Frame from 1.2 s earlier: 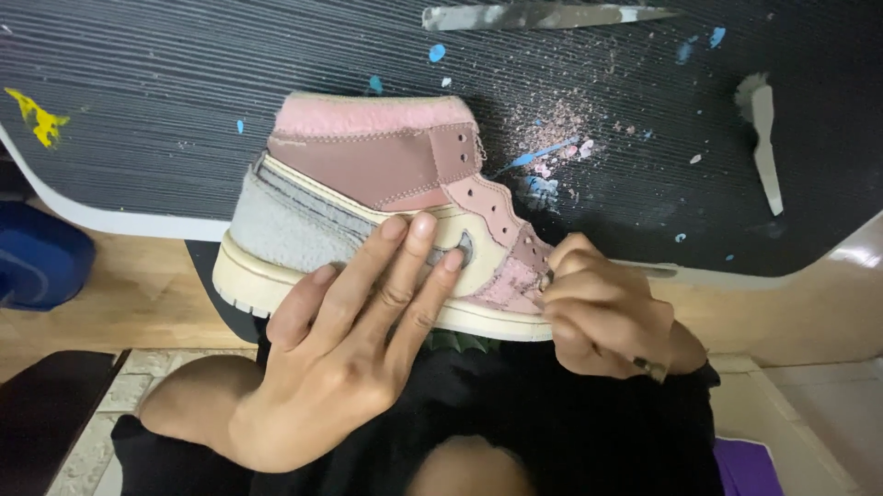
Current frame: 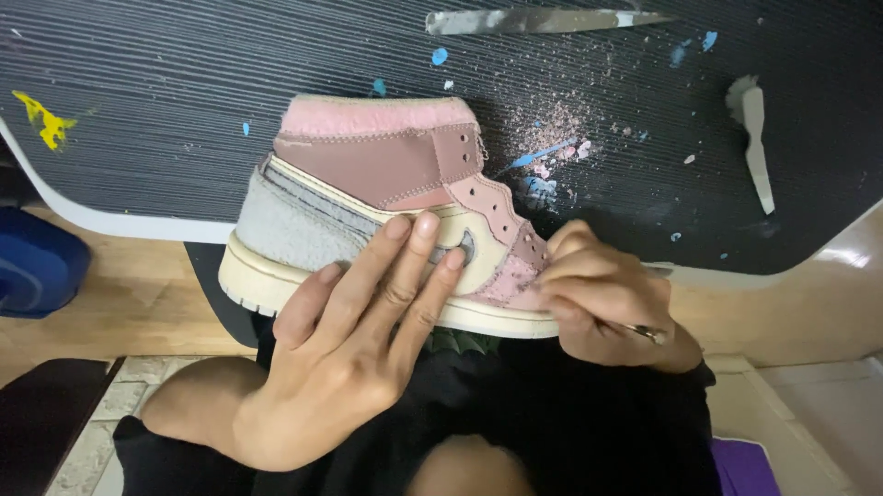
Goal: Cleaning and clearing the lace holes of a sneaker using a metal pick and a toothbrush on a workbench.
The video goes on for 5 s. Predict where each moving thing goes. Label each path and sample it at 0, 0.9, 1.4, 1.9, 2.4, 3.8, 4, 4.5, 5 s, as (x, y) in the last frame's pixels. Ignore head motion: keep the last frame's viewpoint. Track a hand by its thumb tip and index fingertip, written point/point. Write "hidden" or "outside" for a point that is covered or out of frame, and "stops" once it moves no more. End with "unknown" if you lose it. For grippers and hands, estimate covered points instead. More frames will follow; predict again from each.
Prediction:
thin metal pick: (602, 314) (572, 340) (566, 340) (565, 346) (566, 345) (577, 331) (563, 335) (559, 350) (574, 334)
right hand: (542, 304)/(539, 297) (525, 340)/(517, 312) (522, 342)/(511, 318) (523, 344)/(514, 323) (525, 349)/(509, 321) (531, 320)/(520, 297) (517, 334)/(505, 309) (508, 346)/(505, 325) (526, 320)/(517, 300)

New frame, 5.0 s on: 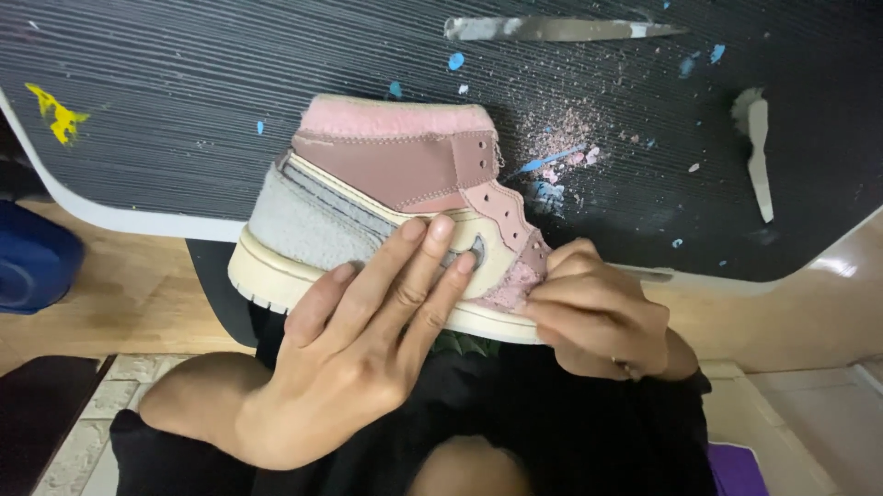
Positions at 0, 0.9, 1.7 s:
thin metal pick: (582, 338) (588, 338) (593, 322)
right hand: (535, 322)/(526, 303) (535, 335)/(529, 312) (553, 325)/(542, 310)

